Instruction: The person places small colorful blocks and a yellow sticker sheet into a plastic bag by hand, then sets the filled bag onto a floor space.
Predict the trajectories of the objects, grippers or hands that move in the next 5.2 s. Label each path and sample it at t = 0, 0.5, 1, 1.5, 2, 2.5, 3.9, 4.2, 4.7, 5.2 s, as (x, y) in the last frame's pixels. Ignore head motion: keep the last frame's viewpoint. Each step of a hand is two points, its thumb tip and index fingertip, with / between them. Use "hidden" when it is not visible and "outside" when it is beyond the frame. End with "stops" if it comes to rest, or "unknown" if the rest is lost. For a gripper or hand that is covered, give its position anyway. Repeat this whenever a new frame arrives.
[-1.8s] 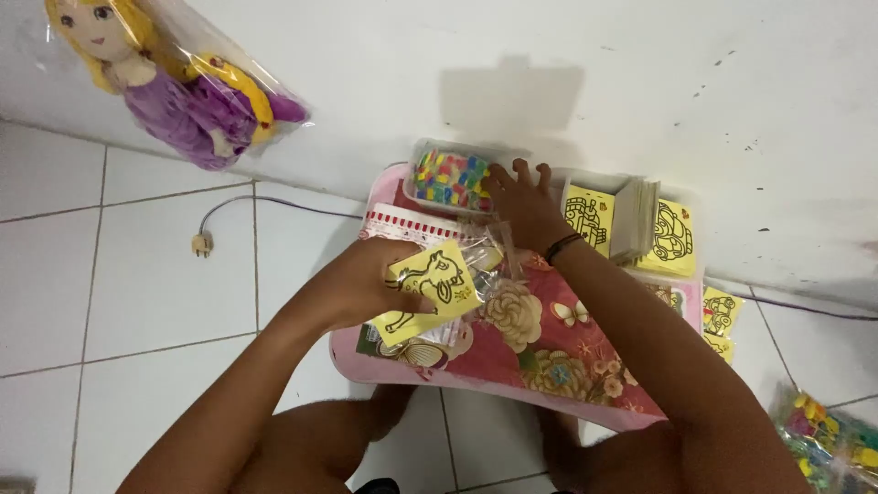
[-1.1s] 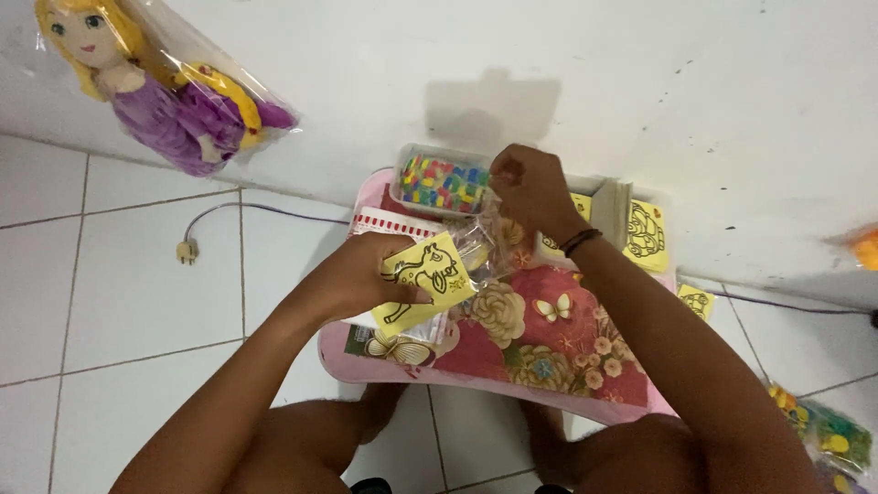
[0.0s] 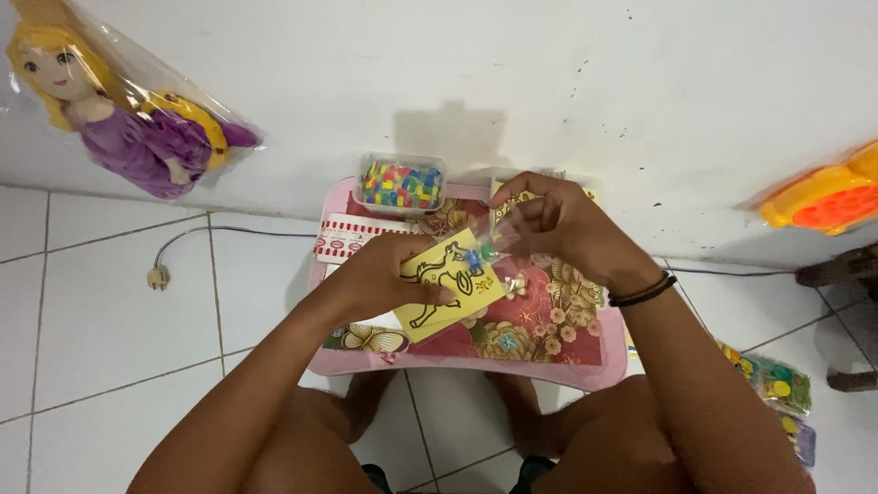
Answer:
clear plastic bag with yellow deer sticker sheet: (450, 283) (459, 280) (460, 286) (452, 290) (452, 286) (455, 283) (457, 259) (444, 210) (453, 207) (452, 205)
small stack of colorful blocks: (481, 257) (477, 259) (468, 275) (450, 272) (446, 273) (444, 277) (430, 269) (424, 242) (448, 239) (450, 239)
left hand: (446, 301)/(447, 282) (458, 298)/(459, 250) (454, 300)/(460, 251) (450, 288)/(455, 253) (457, 291)/(449, 252) (463, 288)/(452, 233) (449, 258)/(445, 231) (431, 216)/(429, 215) (450, 227)/(447, 217) (447, 221)/(444, 219)
right hand: (514, 244)/(498, 206) (500, 248)/(497, 208) (489, 256)/(477, 250) (486, 268)/(473, 260) (458, 270)/(451, 254) (461, 278)/(451, 248) (516, 175)/(493, 185) (509, 205)/(498, 204) (491, 228)/(496, 222) (491, 224)/(498, 220)

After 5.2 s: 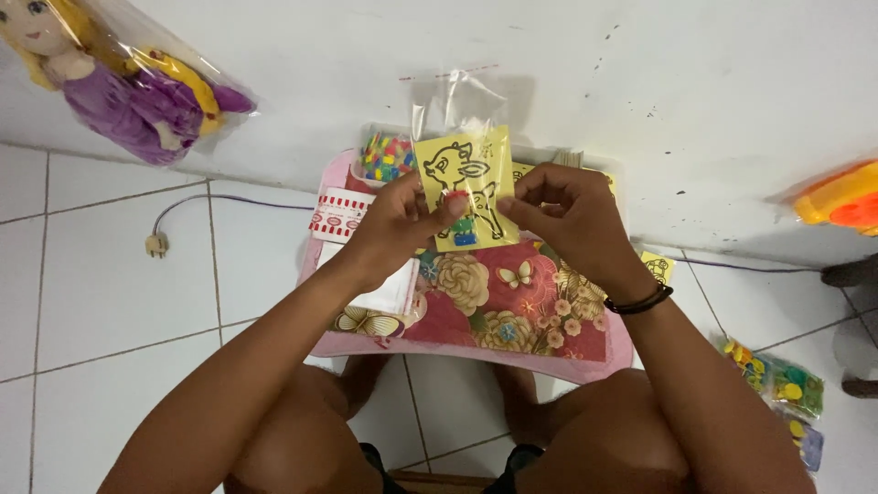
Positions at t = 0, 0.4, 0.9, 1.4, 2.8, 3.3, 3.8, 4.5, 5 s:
clear plastic bag with yellow deer sticker sheet: (465, 184) (466, 182) (470, 193) (488, 227) (475, 216) (484, 223) (491, 248) (486, 246) (479, 254)
small stack of colorful blocks: (461, 220) (461, 216) (459, 226) (475, 252) (462, 231) (476, 240) (482, 270) (477, 267) (471, 275)
left hand: (459, 200)/(455, 198) (458, 207)/(456, 190) (454, 216)/(455, 210) (458, 203)/(467, 189) (445, 196)/(442, 175) (442, 204)/(449, 201) (453, 220)/(458, 197) (448, 227)/(449, 221) (438, 240)/(435, 235)
right hand: (506, 206)/(514, 201) (512, 210)/(511, 205) (519, 196)/(510, 178) (531, 190)/(523, 200) (514, 195)/(514, 181) (520, 198)/(518, 191) (526, 205)/(520, 196) (528, 227)/(524, 224) (522, 235)/(520, 230)

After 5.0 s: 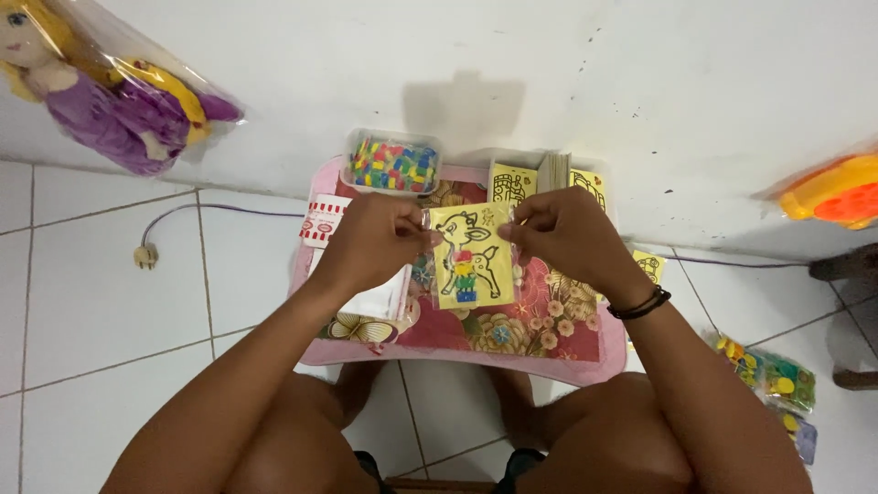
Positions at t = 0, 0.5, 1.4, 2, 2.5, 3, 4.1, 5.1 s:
clear plastic bag with yellow deer sticker sheet: (472, 255) (471, 250) (472, 226) (564, 208) (699, 244) (651, 303) (640, 319) (643, 304)
small stack of colorful blocks: (464, 276) (463, 270) (467, 250) (555, 234) (679, 256) (643, 315) hidden hidden
left hand: (431, 241)/(428, 237) (432, 237)/(431, 231) (432, 229)/(432, 233) (463, 248)/(462, 258) (578, 294)/(590, 282) (600, 304)/(599, 308) (604, 302)/(596, 304) (463, 297)/(468, 290)
right hand: (514, 235)/(512, 231) (514, 232)/(516, 232) (517, 227)/(514, 225) (610, 208)/(611, 209) (729, 251)/(735, 256) (674, 306)/(679, 310) (643, 319)/(643, 318) (490, 267)/(516, 271)

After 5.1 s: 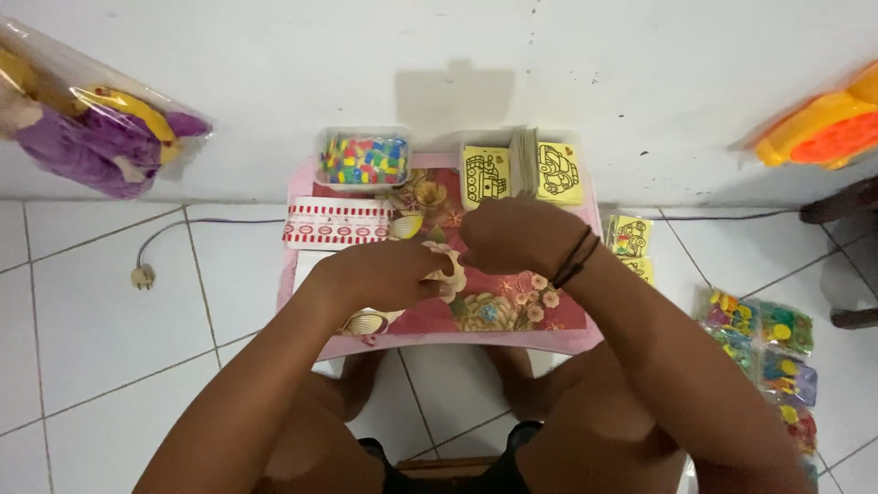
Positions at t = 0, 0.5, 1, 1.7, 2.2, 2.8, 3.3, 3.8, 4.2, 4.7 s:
clear plastic bag: hidden hidden (346, 280) (339, 290) (340, 290) (351, 291) (383, 248) (388, 208) (432, 206) (446, 196)
left hand: (436, 284)/(443, 278) (392, 271)/(410, 248) (391, 277)/(403, 262) (395, 283)/(402, 264) (398, 285)/(402, 272) (394, 285)/(399, 272) (398, 219)/(410, 197) (390, 164)/(387, 139) (428, 211)/(429, 212) (447, 210)/(450, 204)
right hand: (462, 253)/(490, 254) (471, 282)/(454, 268) (443, 289)/(441, 285) (414, 272)/(423, 278) (409, 286)/(410, 283) (413, 307)/(415, 292) (404, 263)/(399, 258) (426, 204)/(426, 195) (469, 175)/(462, 167) (479, 180)/(474, 169)

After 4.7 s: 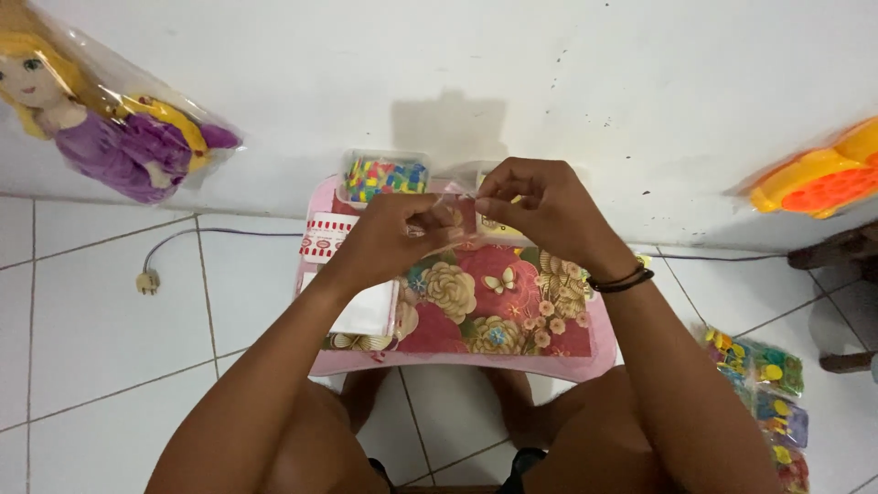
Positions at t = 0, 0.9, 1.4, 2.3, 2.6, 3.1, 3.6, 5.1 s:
clear plastic bag: (457, 224) (460, 243) (466, 223) (465, 225) (464, 223) (462, 218) (467, 210) (450, 228)
left hand: (454, 235)/(457, 229) (464, 228)/(471, 222) (444, 199)/(451, 198) (462, 216)/(463, 220) (455, 204)/(456, 212) (438, 195)/(443, 204) (436, 185)/(433, 151) (451, 201)/(435, 159)
right hand: (486, 208)/(482, 198) (491, 226)/(482, 215) (503, 213)/(498, 201) (488, 221)/(483, 217) (496, 214)/(492, 212) (502, 205)/(493, 189) (486, 233)/(493, 169) (488, 219)/(484, 219)

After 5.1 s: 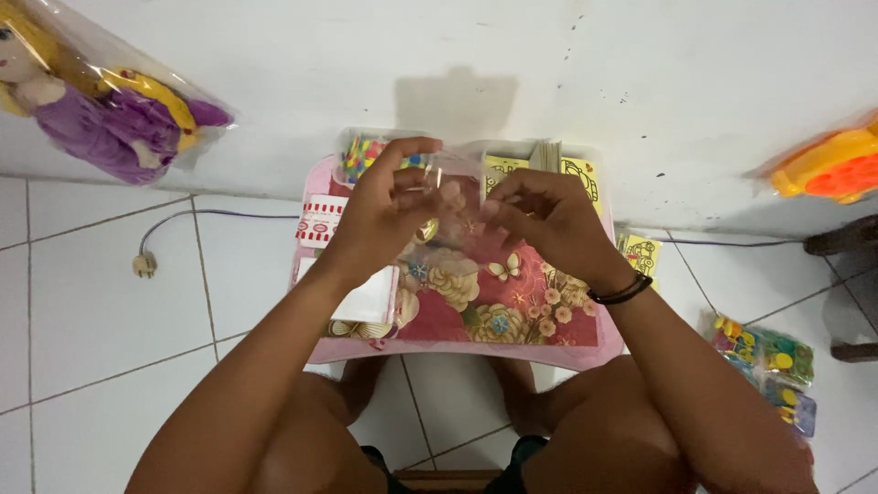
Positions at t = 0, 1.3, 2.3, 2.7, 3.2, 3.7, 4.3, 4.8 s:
clear plastic bag: (453, 220) (448, 238) (442, 253) (439, 257) (444, 230) (442, 230) (448, 226) (446, 237)
yellow tank sticker sheet: (505, 176) (505, 176) (507, 185) (506, 201) (518, 173) (532, 172) (521, 193) (518, 205)
left hand: (454, 189)/(437, 144) (427, 237)/(431, 239) (426, 235)/(428, 247) (426, 234)/(435, 242) (434, 232)/(446, 235) (420, 223)/(429, 233) (436, 218)/(434, 239) (436, 225)/(446, 228)
right hand: (493, 208)/(489, 208) (515, 214)/(511, 197) (519, 201)/(518, 209) (536, 179)/(530, 180) (573, 166)/(573, 146) (577, 168)/(594, 139) (568, 174)/(598, 127) (566, 181)/(579, 128)

